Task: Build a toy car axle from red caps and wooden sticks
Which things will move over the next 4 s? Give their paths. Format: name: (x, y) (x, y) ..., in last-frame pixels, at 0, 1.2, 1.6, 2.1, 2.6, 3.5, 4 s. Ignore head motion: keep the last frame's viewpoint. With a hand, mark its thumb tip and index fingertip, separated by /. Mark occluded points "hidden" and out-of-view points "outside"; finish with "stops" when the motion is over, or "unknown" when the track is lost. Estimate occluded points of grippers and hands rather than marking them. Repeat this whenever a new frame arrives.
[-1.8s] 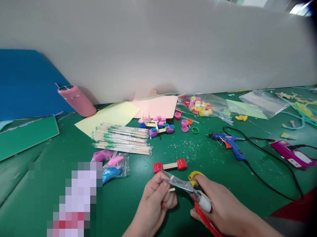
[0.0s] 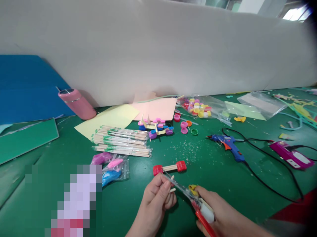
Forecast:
red and yellow handled scissors: (199, 205) (202, 200) (202, 201) (201, 202) (201, 200) (224, 177) (223, 171)
short wooden stick piece: (171, 179) hidden hidden hidden hidden (173, 186) (172, 179)
short wooden stick piece: (172, 190) hidden hidden hidden hidden (178, 191) (176, 180)
left hand: (169, 180)/(170, 192) (167, 183)/(171, 190) (167, 183)/(171, 190) (167, 182)/(171, 190) (167, 183)/(171, 190) (175, 188)/(179, 191) (177, 183)/(175, 183)
right hand: (198, 213)/(199, 212) (201, 218)/(202, 201) (198, 220)/(201, 204) (195, 215)/(199, 203) (197, 218)/(200, 204) (220, 181)/(220, 172) (192, 178)/(189, 178)

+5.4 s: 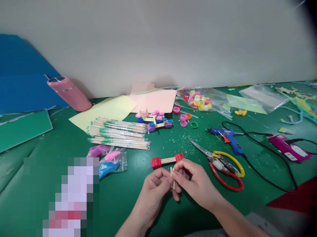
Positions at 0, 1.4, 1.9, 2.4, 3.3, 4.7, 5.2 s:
short wooden stick piece: (171, 174) (168, 174) (171, 176) (166, 176) (160, 171) (170, 177) (176, 180)
short wooden stick piece: (174, 180) (181, 182) (181, 182) (180, 185) stops
long wooden chopstick: hidden hidden hidden hidden hidden (182, 147) (191, 151)
long wooden chopstick: hidden hidden hidden hidden hidden (181, 146) (190, 150)
clear and green chopstick wrapper: hidden hidden hidden hidden hidden (171, 166) (179, 168)
left hand: (175, 176)/(174, 181) (170, 174)/(169, 180) (174, 176)/(171, 184) (169, 175)/(168, 183) (162, 174)/(165, 175) (169, 182)/(171, 189) (176, 181)/(176, 192)
right hand: (172, 172)/(174, 178) (179, 176)/(183, 183) (179, 176)/(182, 182) (160, 147)/(157, 146) (146, 129)/(145, 132) (169, 162)/(170, 171) (199, 134)/(189, 140)

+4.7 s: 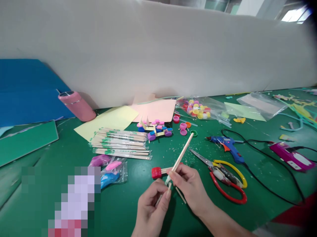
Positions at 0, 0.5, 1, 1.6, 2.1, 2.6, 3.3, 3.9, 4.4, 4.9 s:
short wooden stick piece: (169, 188) (176, 191) (173, 191) (167, 194) (163, 184) (163, 183) hidden hidden (160, 177) (167, 181)
long wooden chopstick: (181, 157) (189, 161) (188, 171) (188, 184) (241, 204) (263, 211) (160, 181) (168, 182) (171, 171) (185, 163)
long wooden chopstick: (180, 156) (188, 160) (187, 170) (187, 183) (241, 203) (265, 211) (158, 173) (143, 168) (143, 176) (143, 176)
clear and green chopstick wrapper: (171, 176) (178, 178) (196, 171) (174, 187) (216, 207) hidden hidden hidden hidden hidden
left hand: (169, 193)/(170, 201) (175, 193)/(176, 204) (173, 193)/(172, 205) (167, 195)/(168, 204) (164, 183)/(165, 195) (164, 181)/(165, 189) (163, 181)/(165, 186) (147, 173)/(148, 178) (163, 179)/(163, 186) (167, 181)/(167, 189)
right hand: (169, 172)/(170, 181) (196, 144)/(187, 149) unknown

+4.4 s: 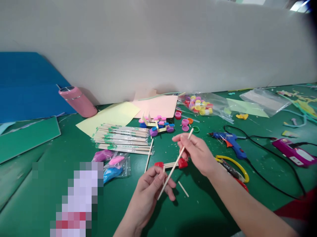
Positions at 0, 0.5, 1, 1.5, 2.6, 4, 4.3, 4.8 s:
short wooden stick piece: (164, 171) (171, 175) (169, 181) (171, 177) (176, 174) (158, 174) (155, 177) (147, 174)
long wooden chopstick: (175, 165) (189, 158) (192, 165) (193, 164) (192, 163) (185, 168) (176, 173) (176, 175)
left hand: (167, 173)/(167, 180) (171, 175)/(170, 182) (174, 183)/(178, 183) (171, 181)/(173, 182) (175, 182)/(176, 180) (167, 176)/(168, 168) (165, 178)/(168, 174) (159, 173)/(160, 171)
right hand: (181, 137)/(173, 141) (175, 167)/(171, 166) (177, 172)/(175, 175) (182, 168)/(178, 170) (180, 167)/(181, 171) (177, 167)/(175, 170) (170, 170)/(167, 174) (183, 171)/(174, 171)

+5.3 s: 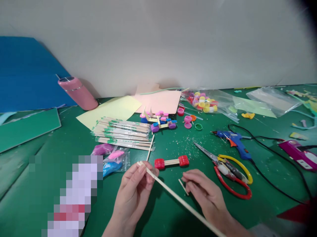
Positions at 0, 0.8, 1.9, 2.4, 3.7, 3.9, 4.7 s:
short wooden stick piece: (142, 165) (169, 166) (172, 164) (171, 166) (174, 169) (174, 169) (177, 173)
long wooden chopstick: (179, 199) (157, 185) (165, 184) (165, 194) (167, 204) (167, 205) (168, 210)
left hand: (146, 165)/(151, 170) (174, 158)/(175, 173) (175, 165)/(179, 176) (176, 166)/(178, 180) (181, 172)/(181, 183) (180, 171)/(181, 184) (180, 174)/(184, 185)
right hand: (189, 186)/(183, 179) (173, 157)/(169, 157) (176, 166)/(168, 159) (177, 173)/(169, 161) (178, 172)/(170, 165) (179, 172)/(170, 165) (179, 163)/(180, 172)

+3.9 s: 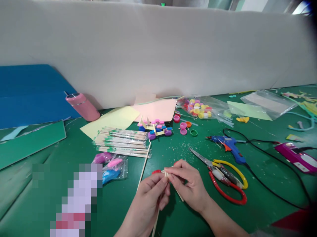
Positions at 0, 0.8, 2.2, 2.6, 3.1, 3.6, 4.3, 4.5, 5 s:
left hand: (171, 177)/(172, 189) (172, 180)/(176, 190) (173, 186)/(178, 190) (175, 186)/(178, 190) (172, 184)/(174, 190) stops
right hand: (171, 177)/(162, 171) (171, 169)/(173, 177) (174, 166)/(176, 175) (174, 167)/(175, 175) (172, 172)/(169, 171) (169, 173)/(172, 184) (169, 171)/(174, 182) stops

